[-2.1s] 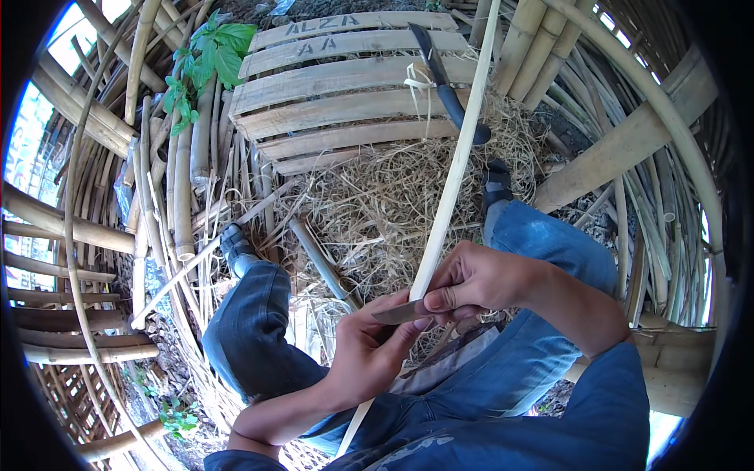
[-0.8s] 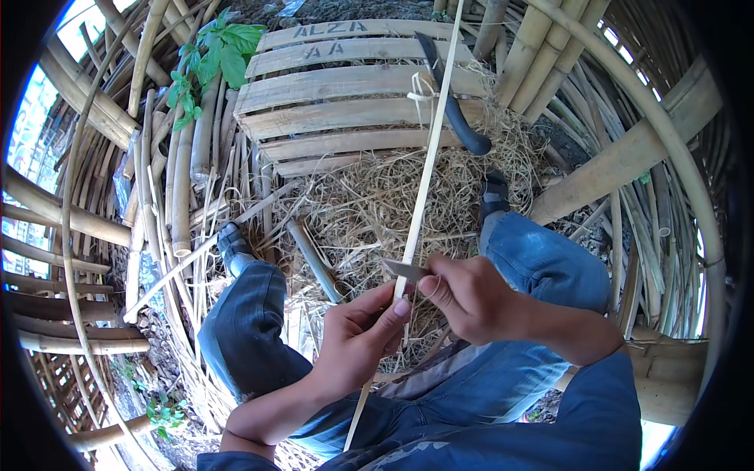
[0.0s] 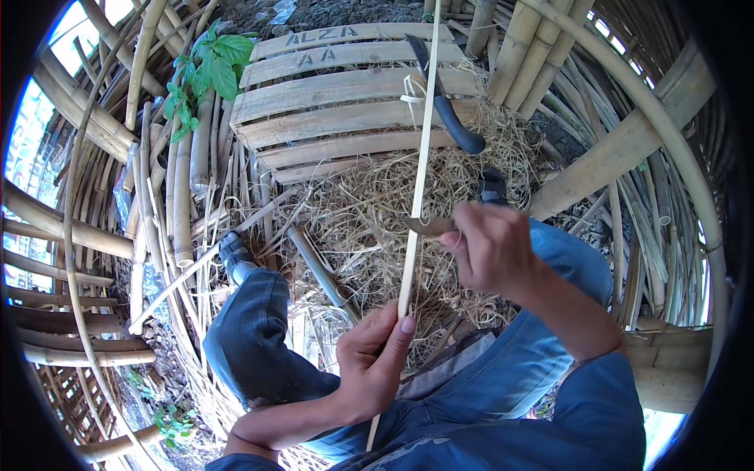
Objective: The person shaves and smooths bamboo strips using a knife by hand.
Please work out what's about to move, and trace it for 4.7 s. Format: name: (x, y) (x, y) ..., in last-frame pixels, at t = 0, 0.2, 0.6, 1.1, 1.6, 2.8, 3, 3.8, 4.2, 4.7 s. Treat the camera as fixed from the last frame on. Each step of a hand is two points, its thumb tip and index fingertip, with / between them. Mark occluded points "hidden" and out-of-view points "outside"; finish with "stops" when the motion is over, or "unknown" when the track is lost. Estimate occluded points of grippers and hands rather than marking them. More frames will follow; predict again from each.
long thin bamboo strip: (411, 247) (410, 249) (419, 248) (464, 271) (433, 247) (400, 271) (397, 271) (418, 279) (398, 264) (394, 281)
small green-handled knife: (443, 226) (445, 225) (458, 197) (577, 124) (483, 191) (425, 246) (422, 244) (560, 122) (410, 278) (421, 243)
left hand: (408, 320)/(413, 309) (407, 323)/(408, 300) (409, 332)/(410, 308) (420, 372)/(421, 362) (408, 347)/(404, 337) (388, 321)/(403, 334) (385, 319)/(399, 332) (387, 345)/(399, 358) (384, 329)/(392, 339) (385, 333)/(391, 340)
right hand: (433, 243)/(460, 239) (439, 229)/(466, 225) (453, 208)/(477, 206) (566, 106)/(566, 124) (455, 196)/(457, 217) (416, 253)/(448, 244) (415, 253)/(450, 239) (541, 109)/(546, 129) (413, 275)/(434, 277) (418, 251)/(440, 256)

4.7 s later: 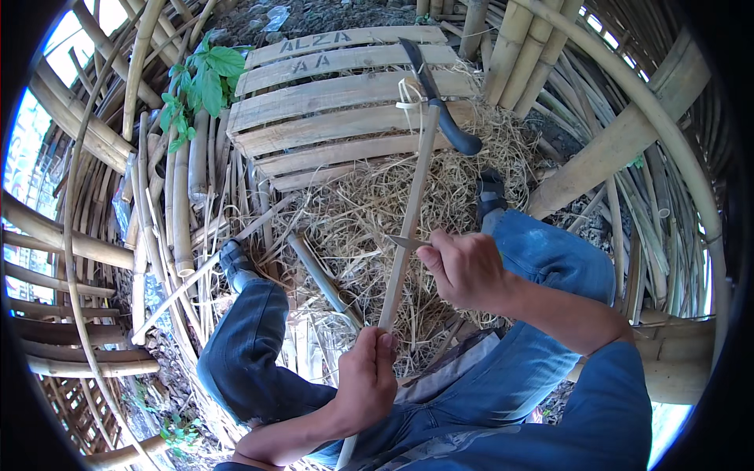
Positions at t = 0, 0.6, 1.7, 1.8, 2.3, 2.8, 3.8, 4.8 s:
long thin bamboo strip: (395, 285) (412, 299) (396, 283) (392, 278) (439, 250) (437, 246) (399, 248) (408, 247)
small green-handled knife: (421, 246) (451, 189) (450, 210) (446, 250) (504, 169) (487, 181) (426, 284) (427, 283)
left hand: (387, 336)/(394, 343) (397, 351)/(399, 357) (383, 331)/(393, 345) (383, 325)/(394, 341) (411, 343)/(408, 331) (406, 337)/(420, 343) (369, 301)/(405, 306) (375, 303)/(402, 300)
right hand: (418, 254)/(440, 258) (443, 207)/(462, 221) (444, 218)/(447, 244) (424, 247)/(428, 264) (468, 169)/(468, 185) (457, 183)/(460, 198) (421, 290)/(448, 286) (424, 297)/(451, 290)

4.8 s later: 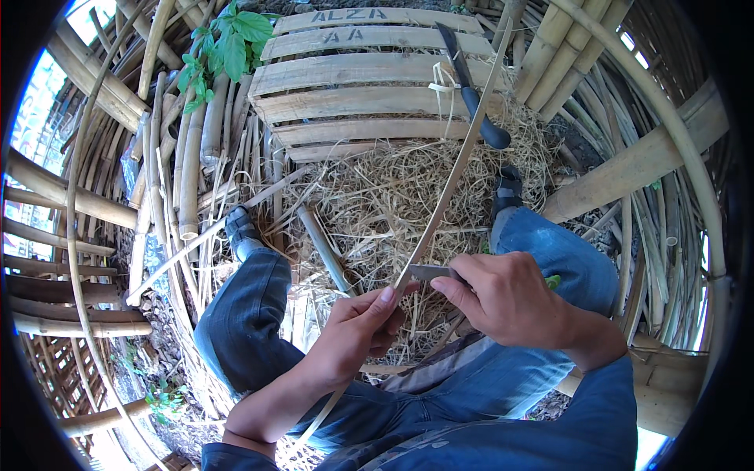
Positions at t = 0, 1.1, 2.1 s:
small green-handled knife: (445, 273) (432, 283) (445, 263)
left hand: (388, 288)/(414, 287) (398, 307)/(408, 286) (406, 313)/(414, 310)
right hand: (441, 286)/(468, 283) (426, 296)/(454, 294) (450, 265)/(467, 264)

